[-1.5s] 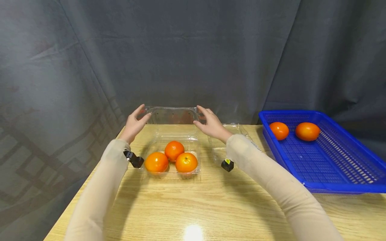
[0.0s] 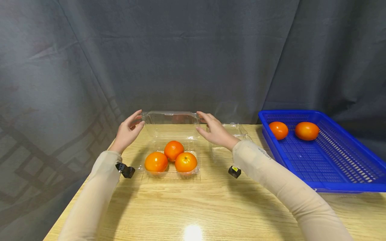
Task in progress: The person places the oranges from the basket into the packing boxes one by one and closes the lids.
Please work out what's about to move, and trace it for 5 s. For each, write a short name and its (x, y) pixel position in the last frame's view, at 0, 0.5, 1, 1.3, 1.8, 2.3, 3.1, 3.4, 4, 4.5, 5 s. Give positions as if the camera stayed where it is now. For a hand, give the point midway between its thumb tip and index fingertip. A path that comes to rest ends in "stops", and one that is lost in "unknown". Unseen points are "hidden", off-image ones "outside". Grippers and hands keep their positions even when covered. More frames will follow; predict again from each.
clear plastic clamshell box: (171, 141) (171, 142) (171, 142) (171, 142) (170, 143) (170, 144) (170, 147) (170, 147) (170, 149) stops
left hand: (143, 115) (142, 117) (141, 119) (141, 121) (139, 123) (138, 125) (136, 128) (136, 130) (136, 134) (136, 138) (136, 144)
right hand: (198, 119) (198, 122) (198, 125) (198, 127) (199, 130) (199, 132) (199, 136) (199, 137) (198, 140) (198, 143) (198, 148)

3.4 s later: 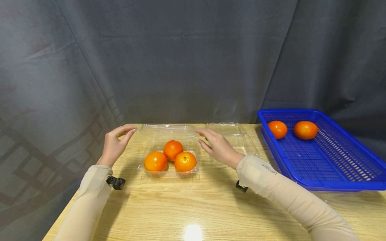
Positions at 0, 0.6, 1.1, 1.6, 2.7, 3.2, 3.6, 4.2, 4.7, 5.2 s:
clear plastic clamshell box: (169, 147) (169, 149) (169, 151) (169, 152) (169, 153) stops
left hand: (135, 130) (135, 134) (135, 138) (135, 143) (137, 157) (137, 161) (138, 166) (139, 169) (140, 174) (140, 174)
right hand: (198, 137) (197, 140) (198, 143) (198, 147) (199, 159) (199, 164) (199, 168) (197, 173) (198, 174) (199, 171)

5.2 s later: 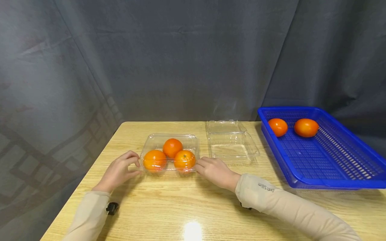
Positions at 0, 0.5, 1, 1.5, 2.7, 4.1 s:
left hand: (139, 172) (139, 171) (140, 171) (139, 171) (146, 168) (223, 164)
right hand: (198, 170) (199, 168) (198, 169) (198, 169) (199, 173) (264, 125)

